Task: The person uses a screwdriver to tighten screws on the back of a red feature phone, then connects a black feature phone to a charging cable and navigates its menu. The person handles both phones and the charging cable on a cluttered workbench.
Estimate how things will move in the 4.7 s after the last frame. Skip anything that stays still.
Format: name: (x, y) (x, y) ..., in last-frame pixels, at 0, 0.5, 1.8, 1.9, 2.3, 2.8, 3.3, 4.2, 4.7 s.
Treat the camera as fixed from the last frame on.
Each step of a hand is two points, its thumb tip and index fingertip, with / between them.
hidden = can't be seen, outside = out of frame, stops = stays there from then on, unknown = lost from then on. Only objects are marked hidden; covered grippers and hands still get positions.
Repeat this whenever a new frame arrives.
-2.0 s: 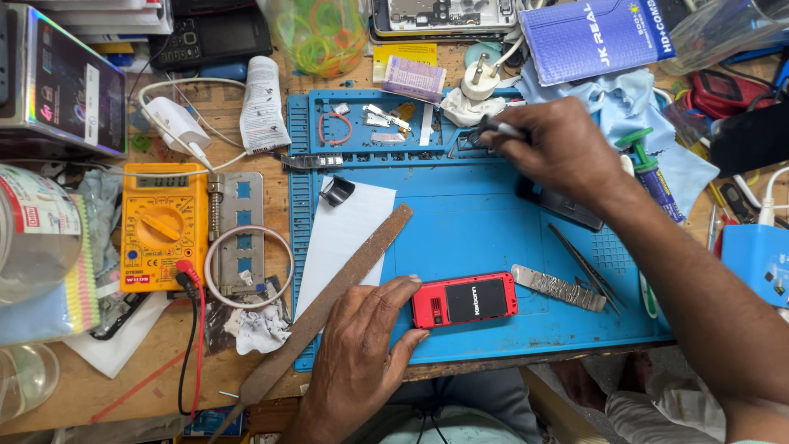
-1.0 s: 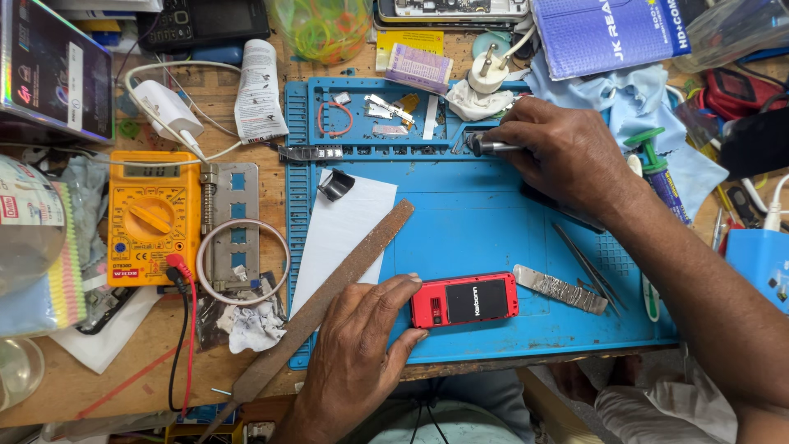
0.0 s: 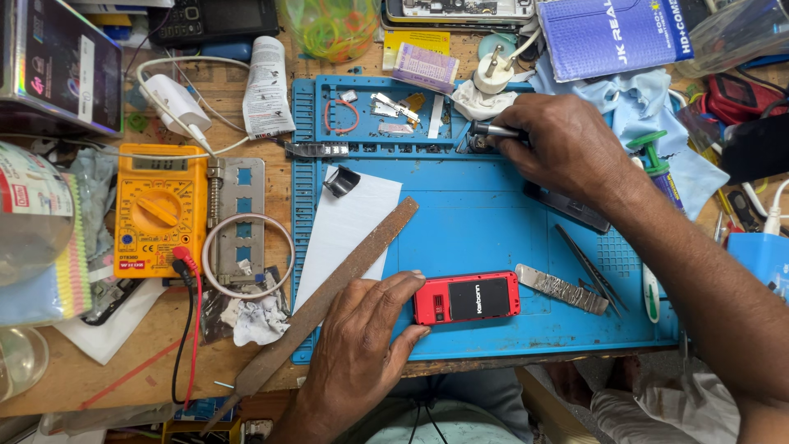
red feature phone: (466, 298) (466, 293) (464, 281) (463, 281) (464, 282) (466, 284) (465, 279) (467, 270) (434, 278)
precision screwdriver: (496, 131) (487, 122) (588, 193) (577, 188) (557, 185) (506, 242) (477, 247) (448, 316) (448, 304)
left hand: (425, 333)/(416, 275) (426, 325)/(415, 268) (424, 308)/(412, 255) (423, 309)/(413, 257) (424, 308)/(414, 253) (420, 304)/(423, 256) (421, 301)/(422, 254) (423, 298)/(424, 263) (425, 297)/(428, 262)
right hand: (502, 142)/(504, 131) (494, 134)/(506, 124) (608, 174)/(620, 166) (596, 175)/(605, 162) (570, 173)/(584, 161) (513, 234)/(548, 194) (479, 234)/(511, 197) (441, 319)/(442, 307) (438, 309)/(447, 295)

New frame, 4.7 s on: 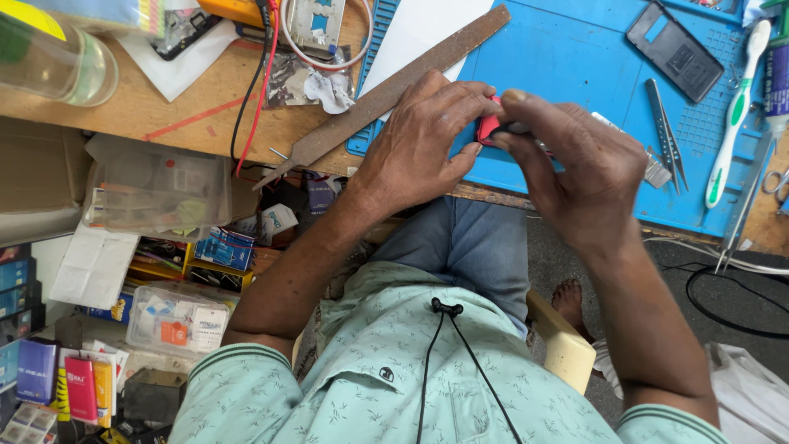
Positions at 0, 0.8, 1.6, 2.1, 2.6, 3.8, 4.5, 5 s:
red feature phone: (493, 126) (496, 116) (514, 130) (506, 141) (488, 154) (478, 163) (497, 158) (495, 163)
precision screwdriver: (515, 127) hidden outside outside (716, 92) (761, 44) (686, 44) (720, 36)
green and white toothbrush: (737, 111) (737, 111) (737, 111) (737, 111) (735, 141) (768, 97) (775, 105) (775, 105)
left hand: (476, 148)/(494, 104) (469, 145)/(486, 107) (452, 148)/(468, 108) (446, 157)/(465, 113) (429, 171)/(448, 130) (421, 180)/(435, 141) (439, 179)/(455, 136) (436, 183)/(451, 140)
right hand: (497, 141)/(522, 106) (485, 129)/(512, 81) (758, 24)/(774, 9) outside (696, 94)/(720, 101) (759, 54)/(743, 29) (689, 53)/(675, 18) (707, 51)/(692, 11)

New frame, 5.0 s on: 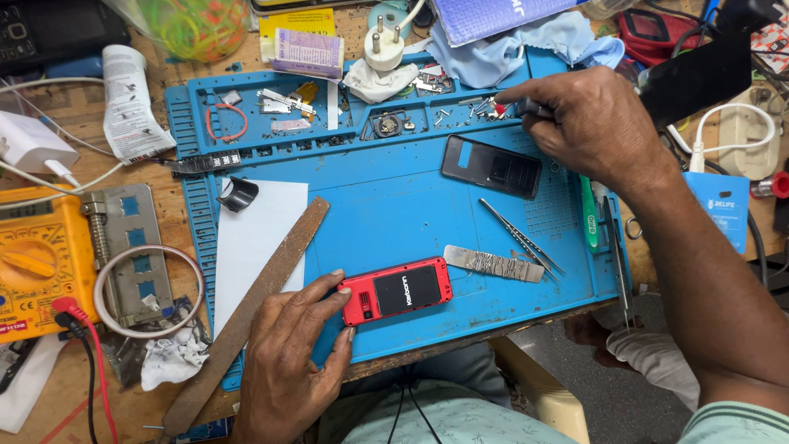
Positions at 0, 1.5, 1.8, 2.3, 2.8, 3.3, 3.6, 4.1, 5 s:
red feature phone: (396, 291) (402, 284) (400, 279) (399, 268) (397, 268) (402, 266) (402, 269) stops
precision screwdriver: (534, 109) hidden (516, 180) (483, 236) (461, 229) (484, 213) (454, 221) (447, 217) (483, 249)
left hand: (348, 334)/(343, 293) (351, 321)/(347, 282) (353, 317)/(349, 280) (396, 297)/(415, 264) (395, 296)/(411, 263) (408, 295)/(416, 243) (407, 294)/(412, 247) (406, 293)/(414, 250) (401, 296)/(416, 248)
right hand: (531, 122)/(501, 97) (523, 112)/(525, 86) (497, 192)/(496, 172) (462, 240)/(466, 235) (439, 240)/(441, 228) (457, 224)/(454, 216) (437, 235)/(447, 225) (435, 233)/(440, 218) (463, 247)/(512, 220)

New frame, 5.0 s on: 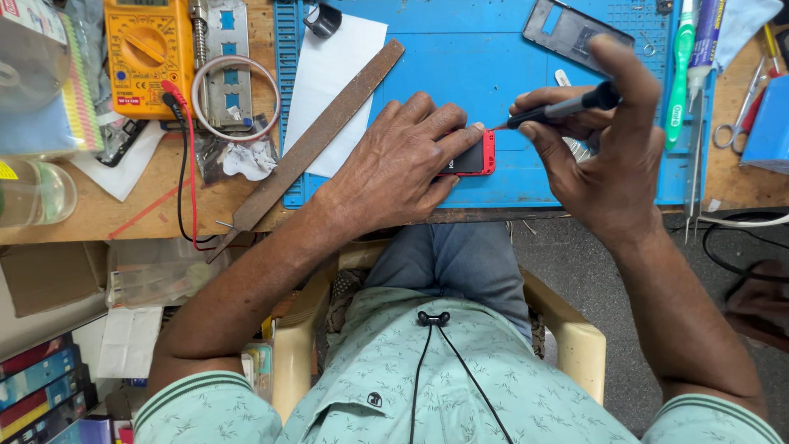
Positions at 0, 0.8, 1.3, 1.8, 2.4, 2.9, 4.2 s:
red feature phone: (460, 155) (461, 155) (460, 155) (460, 154) (455, 146) (449, 140) (422, 109)
precision screwdriver: (552, 111) (531, 113) (536, 113) (523, 109) (534, 106) (611, 66) (646, 128)
left hand: (450, 178)/(477, 128) (451, 180)/(476, 130) (452, 181)/(477, 129) (450, 180)/(477, 127) (448, 170)/(471, 123) (444, 164)/(468, 112) (415, 111)/(413, 64)
right hand: (528, 120)/(596, 61) (495, 119)/(516, 55) (496, 118)/(530, 61) (495, 126)/(518, 74) (483, 109)/(501, 43) (551, 57)/outside (470, 148)/(482, 112)

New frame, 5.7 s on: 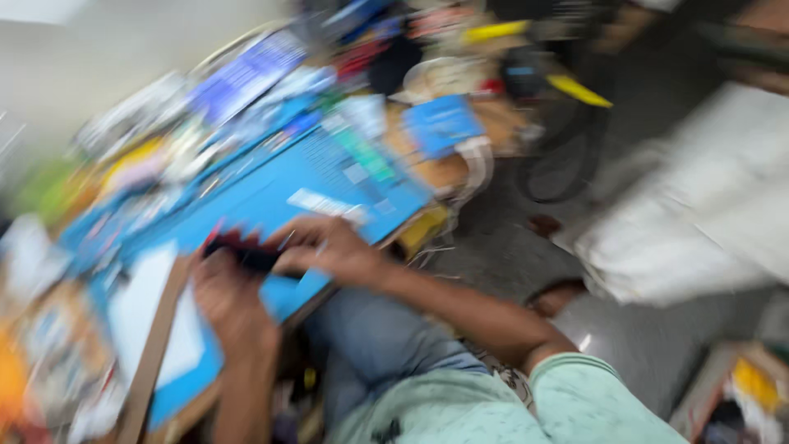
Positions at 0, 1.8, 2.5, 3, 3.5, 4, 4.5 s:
red feature phone: (244, 253) (321, 265) (225, 270) (234, 272) stops
black feature phone: hidden (676, 124) (673, 120) (364, 305) (349, 358) (438, 305) (374, 253)
white multi-head charging cable: hidden (459, 256) (459, 256) (459, 256) (448, 226) (493, 259) (477, 258)
left hand: (225, 261)/(226, 248) (294, 250)/(290, 222) (211, 269)/(193, 248) (370, 331)/(369, 263) (361, 366)/(373, 333) (455, 329)/(465, 300) (410, 279)/(417, 250)
right hand: (280, 266)/(269, 244) (404, 288)/(402, 257) (645, 148)/(664, 120) (418, 317)/(410, 303) (439, 235)/(439, 231) (485, 255)/(477, 252) (483, 283)/(479, 286)

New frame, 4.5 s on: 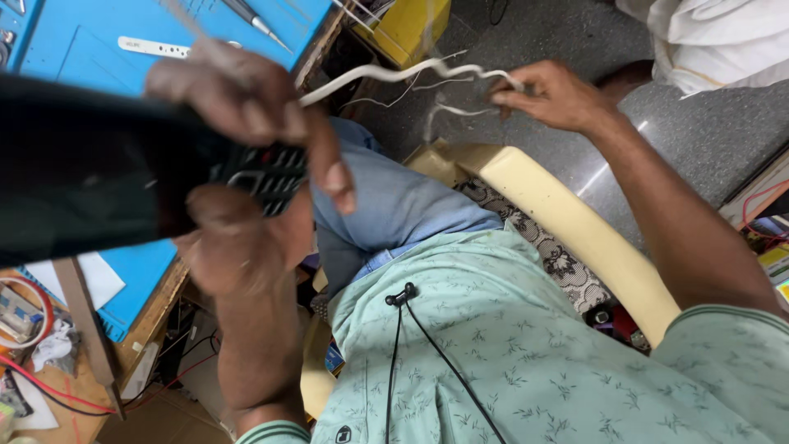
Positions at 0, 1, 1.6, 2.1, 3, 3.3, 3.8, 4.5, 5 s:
black feature phone: (148, 173) (390, 156) (243, 44) (254, 39) (243, 53) (241, 61) outside outside outside
white multi-head charging cable: (475, 72) outside (503, 71) (442, 89) (379, 140) (364, 151) (335, 147) (461, 30) (412, 32)
left hand: (233, 206)/(265, 132) (373, 135)/(370, 109) (191, 37)/(254, 8) (213, 28)/outside (213, 47)/outside (220, 57)/(227, 1) (171, 6)/outside (171, 137)/(158, 84) (208, 143)/(185, 111)
right hand: (487, 107)/(484, 109) outside outside (417, 34)/(393, 29) (354, 103)/(352, 82) (354, 115)/(354, 96) (411, 84)/outside outside outside

